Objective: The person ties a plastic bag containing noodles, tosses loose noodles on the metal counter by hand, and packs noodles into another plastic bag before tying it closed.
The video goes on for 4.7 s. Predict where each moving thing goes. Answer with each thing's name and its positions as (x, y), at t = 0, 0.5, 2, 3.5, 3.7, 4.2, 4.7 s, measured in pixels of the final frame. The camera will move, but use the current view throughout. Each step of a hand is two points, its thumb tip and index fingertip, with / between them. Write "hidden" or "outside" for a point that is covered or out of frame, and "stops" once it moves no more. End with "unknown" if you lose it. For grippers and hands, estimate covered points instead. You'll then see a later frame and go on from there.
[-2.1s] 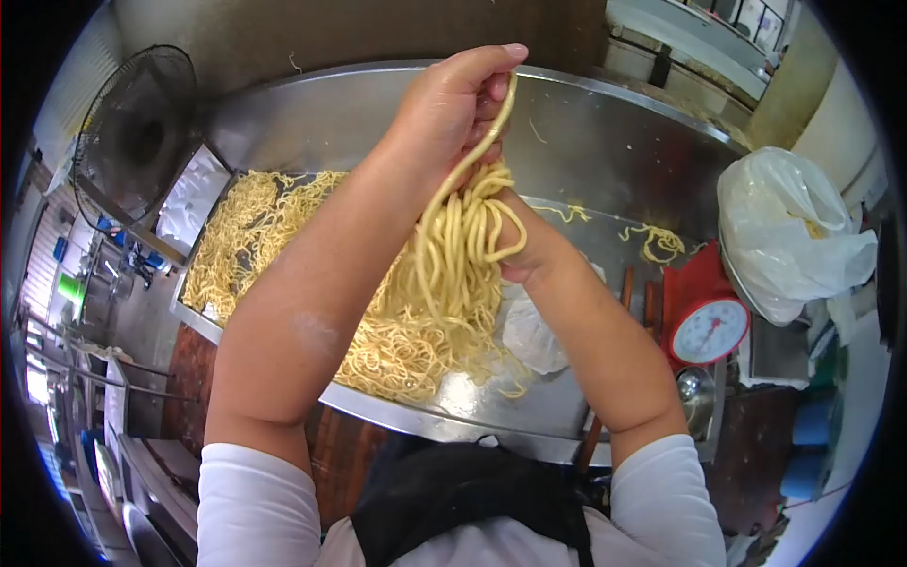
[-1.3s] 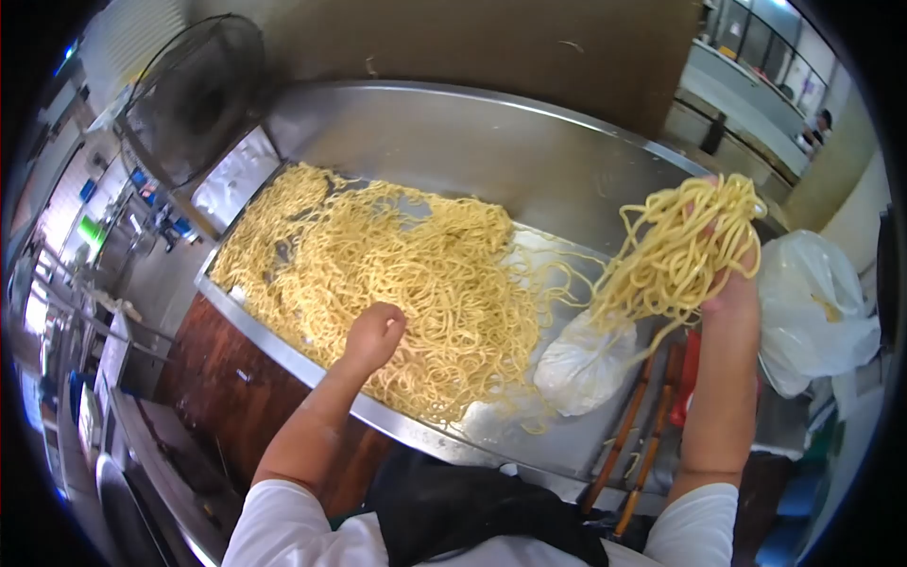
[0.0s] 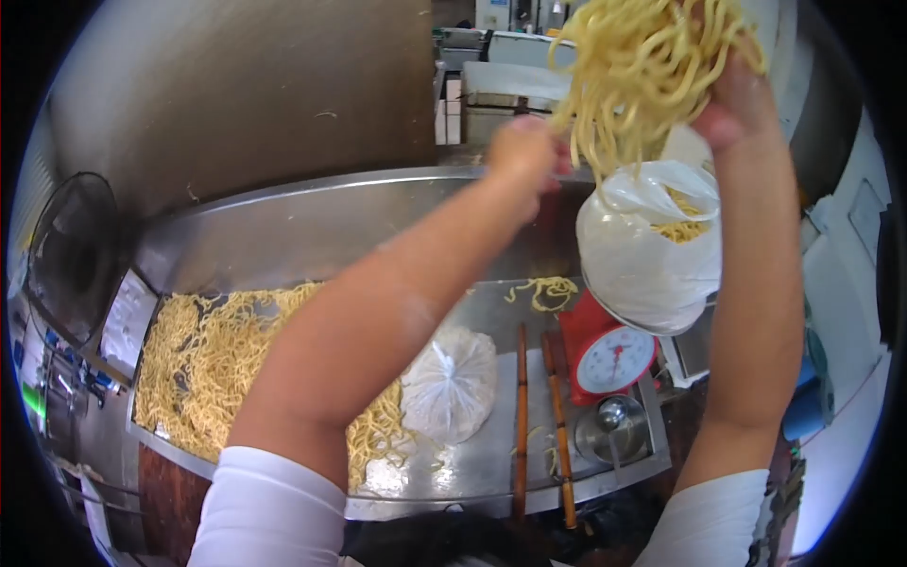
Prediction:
large white plastic bag of noodles: (652, 248) (670, 249) (652, 247) (630, 235) (632, 238) (618, 239) (632, 222)
handful of yellow noodles: (645, 71) (734, 59) (672, 207) hidden hidden hidden hidden
left hand: (554, 124)/(562, 129) (650, 206)/(636, 177) (371, 310)/(373, 304) (332, 424)/(334, 415) (314, 437)/(320, 430) (307, 465)/(315, 455) (316, 483)/(322, 475)
right hand: outside (749, 21)/(736, 17) (731, 216)/(724, 191) (657, 115)/(641, 130) (614, 108)/(636, 137) (609, 115)/(657, 127) (639, 118)/(652, 117)

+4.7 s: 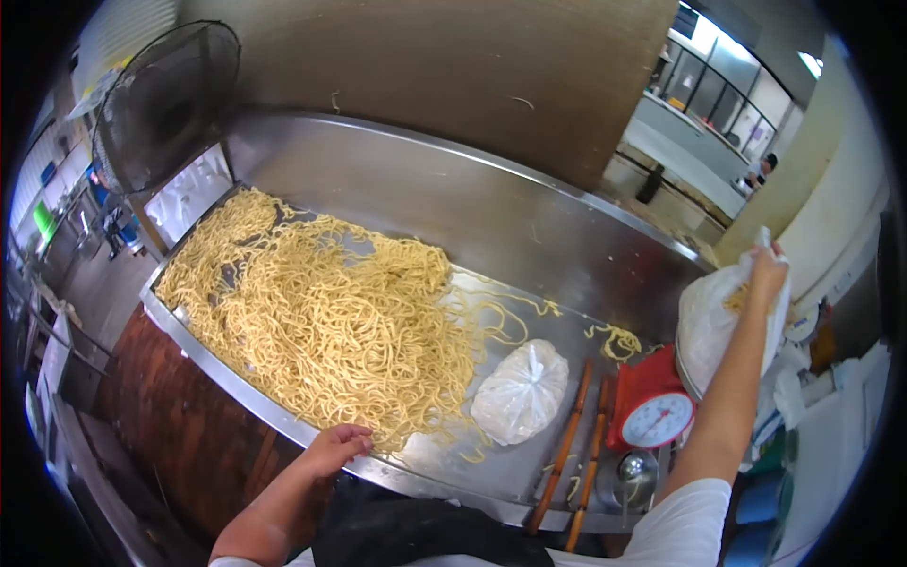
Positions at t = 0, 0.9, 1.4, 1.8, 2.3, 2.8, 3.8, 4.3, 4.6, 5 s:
large white plastic bag of noodles: (726, 315) (610, 377) (304, 397) (326, 410) (332, 411) (340, 413) (349, 418) (346, 409) (355, 412) (357, 411)
left hand: (368, 439)/(371, 432) (342, 441)/(357, 401) (345, 456)/(306, 392) (343, 411)/(347, 388) (361, 428)/(365, 412) (349, 427)/(355, 405) (285, 480)/(285, 474) (387, 416)/(395, 370) (395, 418)/(409, 404) (386, 433)/(409, 410)
right hand: (761, 238)/(767, 240) (809, 134)/(767, 147) (298, 401)/(303, 414) (348, 448)/(353, 447) (331, 440)/(326, 424) (367, 413)/(374, 417) (404, 374)/(424, 397) (373, 454)/(382, 446) (399, 428)/(399, 415) (406, 414)/(404, 419)

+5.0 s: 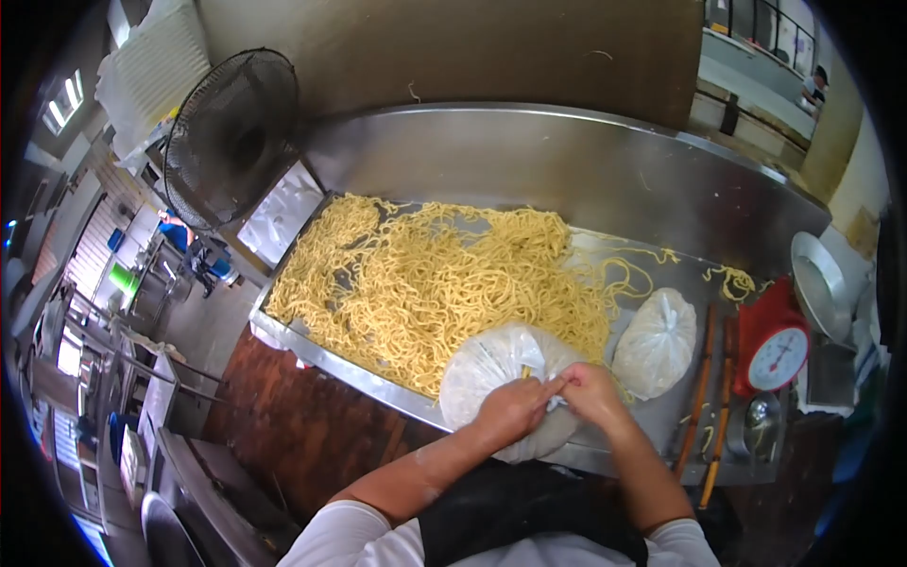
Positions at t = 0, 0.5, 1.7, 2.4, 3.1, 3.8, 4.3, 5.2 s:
left hand: (542, 399)/(566, 371) (517, 398)/(523, 389) (535, 390)/(544, 359) (477, 390)/(492, 368) (531, 394)/(537, 370) (528, 390)/(538, 351) (528, 393)/(532, 379) (530, 396)/(541, 373)
right hand: (557, 378)/(555, 383) (546, 394)/(549, 405) (540, 398)/(537, 386) (539, 391)/(544, 398) (536, 393)/(537, 384) (528, 398)/(527, 387) (544, 378)/(538, 382) (536, 396)/(534, 381)

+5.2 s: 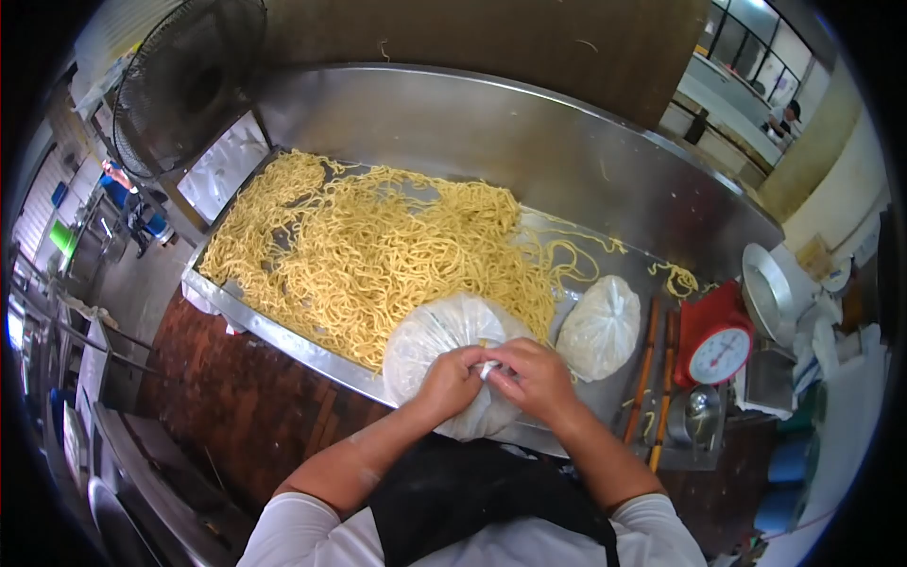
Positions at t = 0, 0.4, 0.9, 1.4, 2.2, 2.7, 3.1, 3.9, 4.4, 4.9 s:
large white plastic bag of noodles: (459, 361) (458, 363) (462, 363) (464, 364) (497, 378) (562, 398) (566, 371) stops
large pile of yellow noodles: (380, 255) (380, 255) (380, 255) (380, 255) (380, 255) (380, 255) (380, 255) (374, 250) (357, 253) (342, 239)
left hand: (479, 371)/(492, 348) (479, 375)/(493, 346) (477, 380)/(482, 365) (416, 362)/(410, 330) (441, 375)/(448, 374) (462, 404)/(461, 385) (379, 387)/(365, 352) (334, 247)/(326, 247) (346, 290)/(346, 275) (308, 266)/(318, 256)
right hand: (493, 370)/(492, 355) (496, 358)/(493, 353) (488, 361)/(488, 367) (499, 365)/(506, 358) (500, 374)/(525, 379) (582, 386)/(598, 379) (431, 324)/(433, 294) (430, 285)/(436, 274) (433, 199)/(437, 191) (404, 183)/(420, 173)

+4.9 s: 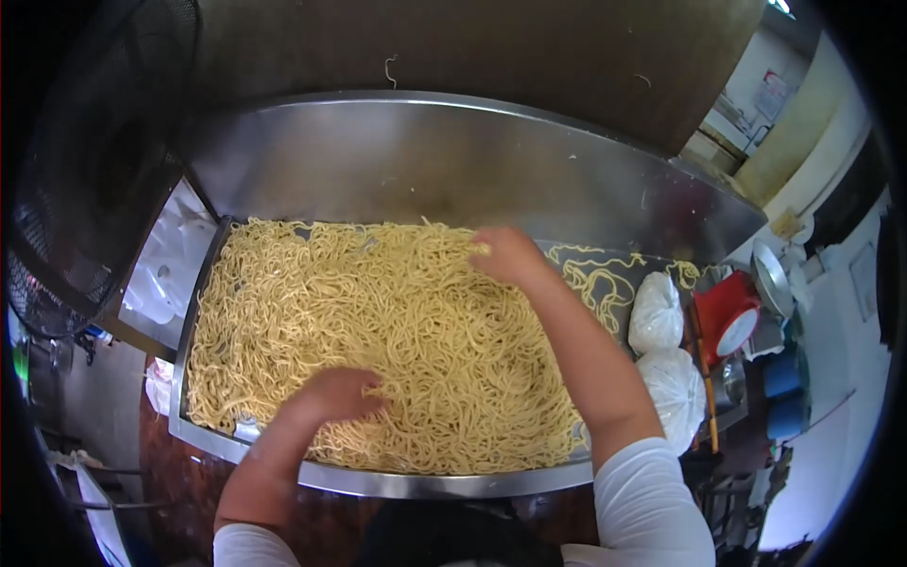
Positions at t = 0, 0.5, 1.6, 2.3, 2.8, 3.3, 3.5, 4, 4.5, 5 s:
large pile of yellow noodles: (390, 343) (396, 349) (412, 349) (395, 340) (406, 345) (400, 348) (393, 342) (387, 345) (412, 344) (408, 357)
left hand: (385, 404)/(378, 378) (380, 333)/(362, 302) (405, 389)/(392, 358) (384, 391)/(369, 366) (437, 418)/(417, 396) (330, 341)/(306, 318) (391, 425)/(356, 391) (408, 398)/(393, 375) (505, 422)/(493, 394) (479, 393)/(468, 374)
right hand: (470, 262)/(476, 242) (535, 341)/(534, 323) (527, 310)/(526, 293) (526, 375)/(527, 343) (595, 262)/(590, 256) (538, 383)/(535, 362) (531, 378)/(530, 365) (558, 282)/(550, 265) (507, 404)/(505, 377) (597, 357)/(590, 334)

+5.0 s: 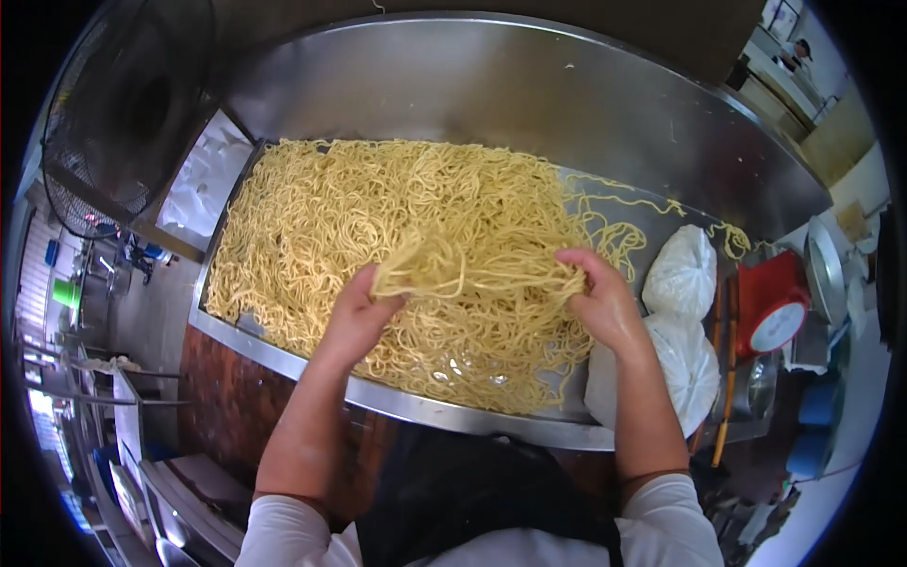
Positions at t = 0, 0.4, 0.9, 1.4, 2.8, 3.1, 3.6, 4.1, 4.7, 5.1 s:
large pile of yellow noodles: (404, 269) (402, 267) (402, 267) (395, 262) (401, 256) (413, 261) (409, 257) (390, 246) (359, 248) (351, 244)
left hand: (402, 294)/(399, 273) (400, 357)/(381, 319) (319, 346)/(303, 322) (226, 300)/(211, 269) (475, 214)/(470, 187) (448, 202)/(433, 190) (389, 264)/(374, 220) (415, 288)/(414, 262) (425, 259)/(422, 242) (339, 298)/(342, 278)
right hand: (563, 290)/(559, 260) (555, 312)/(553, 284) (497, 333)/(496, 311) (449, 340)/(453, 319) (489, 309)/(508, 283) (539, 266)/(556, 247) (558, 262)/(574, 257) (495, 180)/(503, 164) (502, 215)/(515, 190) (459, 321)/(473, 279)

